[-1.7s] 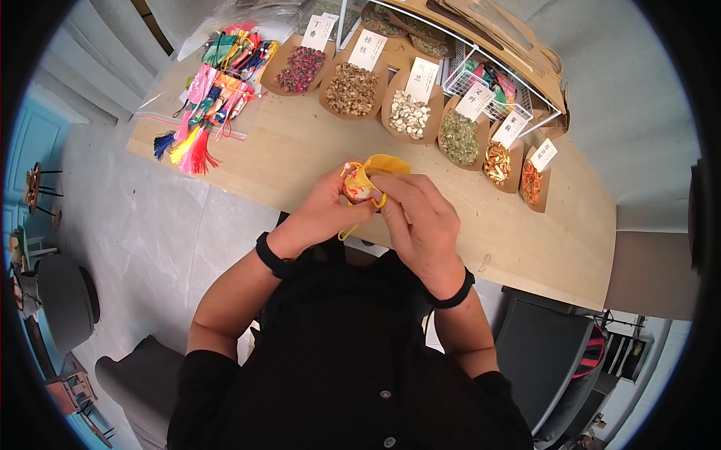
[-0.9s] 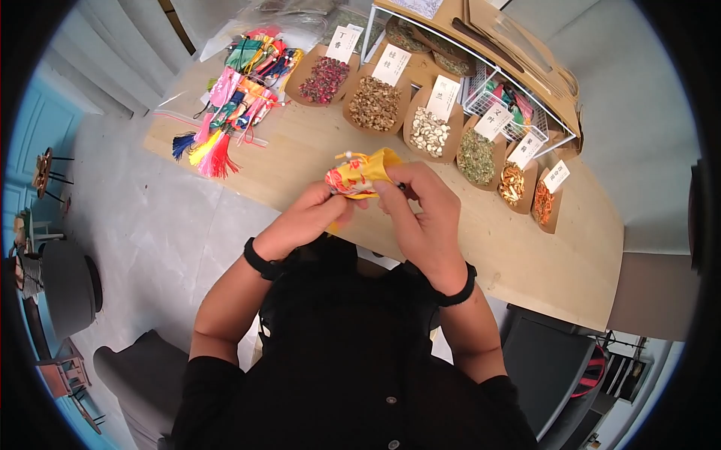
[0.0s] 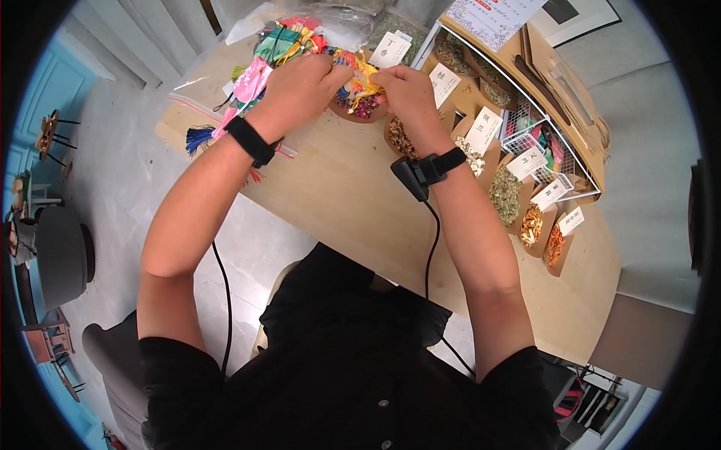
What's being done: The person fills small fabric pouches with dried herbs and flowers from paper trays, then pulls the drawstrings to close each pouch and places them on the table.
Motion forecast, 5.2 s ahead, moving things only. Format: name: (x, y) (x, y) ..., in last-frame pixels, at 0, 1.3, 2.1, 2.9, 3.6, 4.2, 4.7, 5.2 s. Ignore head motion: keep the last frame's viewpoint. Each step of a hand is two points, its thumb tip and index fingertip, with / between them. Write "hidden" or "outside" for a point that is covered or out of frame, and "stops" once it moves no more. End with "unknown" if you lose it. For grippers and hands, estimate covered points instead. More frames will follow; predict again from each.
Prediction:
yellow patterned drawstring pouch with tassel: (356, 77) (365, 86) (364, 85) (345, 102) (350, 186) (373, 214) (375, 227) (367, 202)
left hand: (340, 80)/(334, 78) (382, 56)/(358, 58) (371, 58)/(349, 61) (328, 103)/(323, 124) (329, 196)/(342, 190) (367, 228)/(374, 207) (379, 217)/(372, 201) (369, 205)/(365, 191)
right hand: (374, 77)/(374, 81) (382, 75)/(375, 87) (379, 77)/(374, 87) (377, 90)/(369, 99) (376, 206)/(381, 196) (400, 245)/(393, 235) (410, 257)/(409, 244) (395, 249)/(403, 225)

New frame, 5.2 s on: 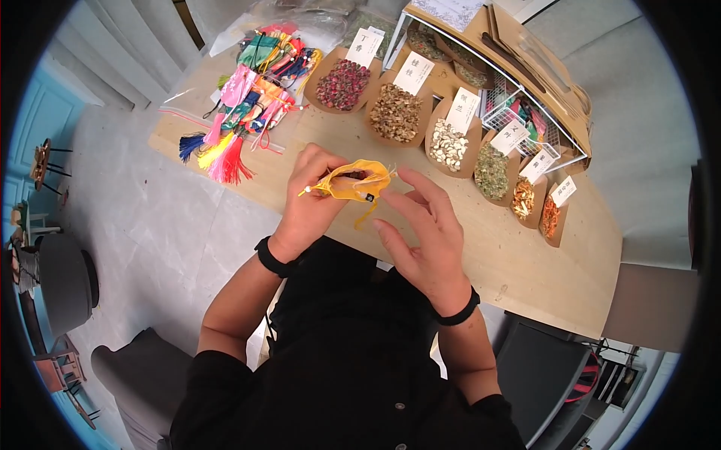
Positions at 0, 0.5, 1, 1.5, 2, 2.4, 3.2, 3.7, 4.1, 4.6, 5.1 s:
yellow patterned drawstring pouch with tassel: (353, 182) (328, 172) (336, 158) (347, 161) (320, 122) (311, 107) (318, 96) (326, 88) (329, 91) stops
left hand: (356, 185)/(350, 172) (333, 178)/(340, 174) (328, 189)/(301, 137) (365, 184)/(327, 131) (325, 142)/(308, 107) (309, 129)/(294, 99) (322, 119)/(297, 88) (331, 109)/(304, 81) (332, 112)/(307, 80) (330, 114)/(306, 81) (325, 116)/(305, 83)
right hand: (384, 221)/(386, 193) (344, 194)/(340, 172) (358, 175)/(353, 158) (348, 181)/(349, 163) (324, 138)/(324, 126) (342, 86)/(348, 70) (343, 81)/(341, 71) (333, 75)/(333, 72) (333, 72)/(328, 64) (346, 71)/(343, 63) (346, 99)/(341, 82)

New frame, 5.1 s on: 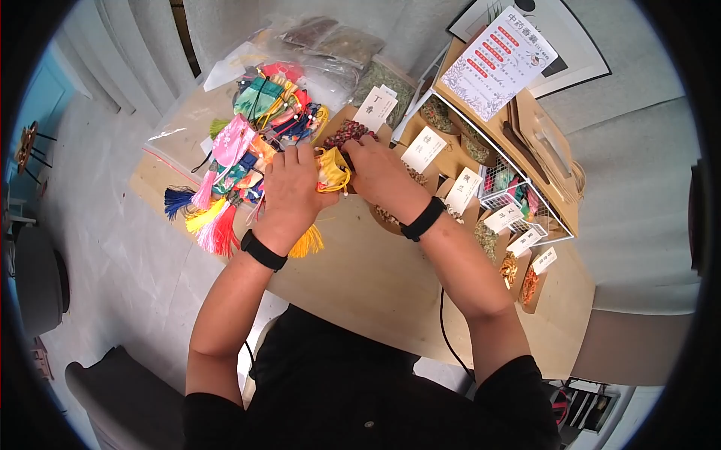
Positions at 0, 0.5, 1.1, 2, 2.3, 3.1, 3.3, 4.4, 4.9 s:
yellow patterned drawstring pouch with tassel: (331, 171) (331, 166) (338, 163) (328, 166) (333, 163) (346, 158) (347, 159) (368, 196) (411, 269)
left hand: (328, 192)/(311, 155) (328, 190)/(308, 154) (336, 186)/(316, 148) (323, 189)/(306, 151) (327, 186)/(313, 149) (339, 183)/(324, 148) (340, 183)/(324, 148) (378, 208)/(346, 172) (413, 262)/(390, 239)
right hand: (351, 174)/(348, 152) (352, 145)/(352, 135) (353, 141)/(349, 130) (352, 163)/(349, 150) (357, 152)/(356, 144) (354, 145)/(355, 143) (354, 139)/(356, 140) (379, 254)/(399, 206) (396, 318)/(419, 273)

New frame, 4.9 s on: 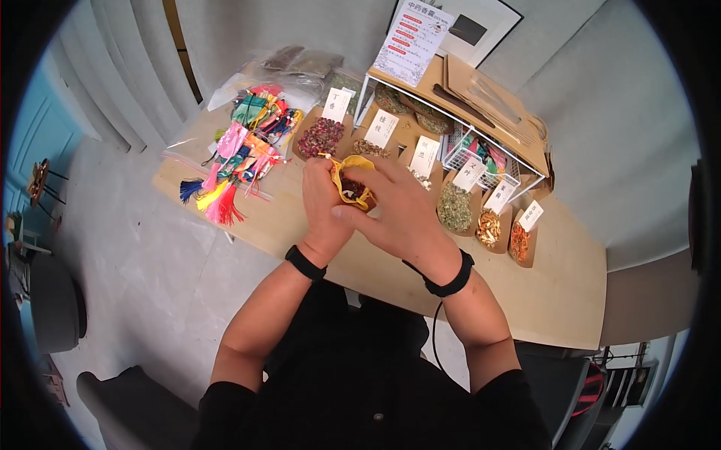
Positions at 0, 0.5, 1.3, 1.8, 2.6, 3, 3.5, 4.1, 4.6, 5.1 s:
yellow patterned drawstring pouch with tassel: (355, 183) (350, 198) (368, 242) (364, 247) (290, 210) (301, 191) (300, 182) stops
pink drawstring pouch with tassel: (232, 139) (232, 139) (232, 139) (232, 139) (232, 139) (232, 139) (232, 139) (233, 135) (230, 127) (347, 193)
left hand: (366, 192)/(338, 167) (370, 218)/(333, 183) (345, 221)/(343, 234) (302, 252)/(291, 268) (257, 187)/(251, 199) (287, 188)/(271, 167) (304, 192)/(285, 175) (241, 147)/(219, 125) (240, 140)/(223, 120) (348, 211)/(339, 179)
right hand: (343, 215)/(354, 176) (367, 221)/(368, 207) (394, 242)/(392, 240) (419, 251)/(419, 250) (339, 211)/(339, 216) (337, 204)/(338, 204) (361, 236)/(361, 225) (386, 225)/(375, 222) (382, 227)/(374, 224) (385, 176)/(390, 161)

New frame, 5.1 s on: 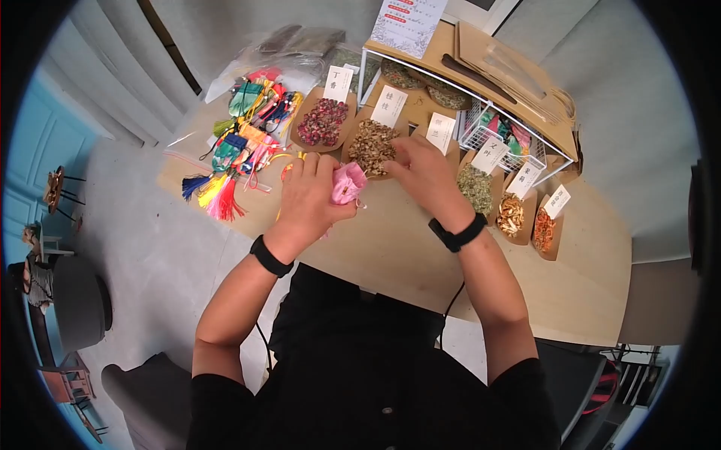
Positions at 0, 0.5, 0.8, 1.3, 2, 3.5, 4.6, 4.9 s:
pink drawstring pouch with tassel: (347, 183) (355, 167) (357, 165) (367, 153) (371, 149) (370, 150) (357, 147) (356, 153)
left hand: (349, 204)/(336, 169) (358, 187)/(339, 156) (359, 181)/(341, 152) (368, 170)/(348, 142) (377, 167)/(355, 139) (373, 167)/(353, 139) (362, 164)/(343, 134) (359, 170)/(341, 142)
right hand: (390, 163)/(396, 144) (372, 159)/(374, 138) (376, 153)/(373, 142) (375, 135)/(374, 128) (374, 126)/(368, 122) (377, 132)/(373, 127) (382, 167)/(381, 137) (378, 166)/(374, 135)

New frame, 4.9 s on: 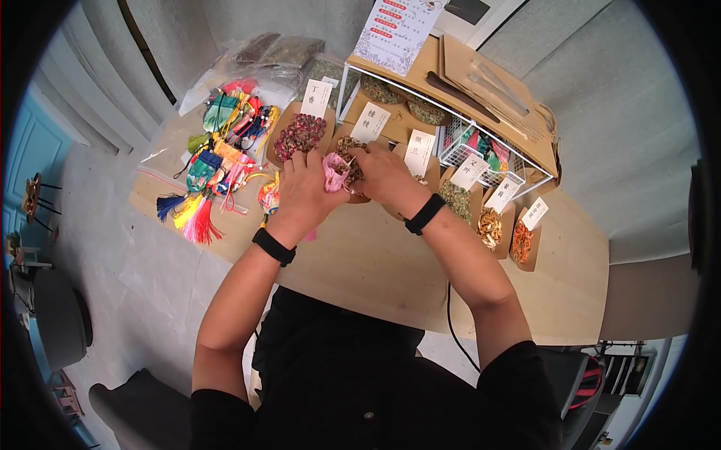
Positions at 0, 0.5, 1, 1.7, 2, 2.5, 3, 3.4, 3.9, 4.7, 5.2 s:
pink drawstring pouch with tassel: (335, 173) (338, 174) (344, 172) (353, 167) (350, 163) (339, 168) (355, 209) (369, 252) (374, 283) (340, 317) (310, 229)
left hand: (339, 191)/(320, 163) (343, 195)/(323, 163) (348, 192)/(325, 162) (360, 182)/(335, 153) (364, 179)/(332, 152) (369, 183)/(327, 158) (383, 221)/(340, 192) (378, 271)/(365, 237) (349, 256)/(353, 265) (272, 312)/(263, 320) (276, 197)/(262, 205)
right hand: (357, 186)/(353, 154) (355, 174)/(353, 160) (356, 155)/(356, 148) (357, 152)/(345, 144) (364, 147)/(347, 134) (376, 164)/(366, 142) (370, 236)/(373, 215) (390, 261)/(387, 258) (403, 270)/(399, 272) (399, 312)/(400, 315) (358, 232)/(362, 237)

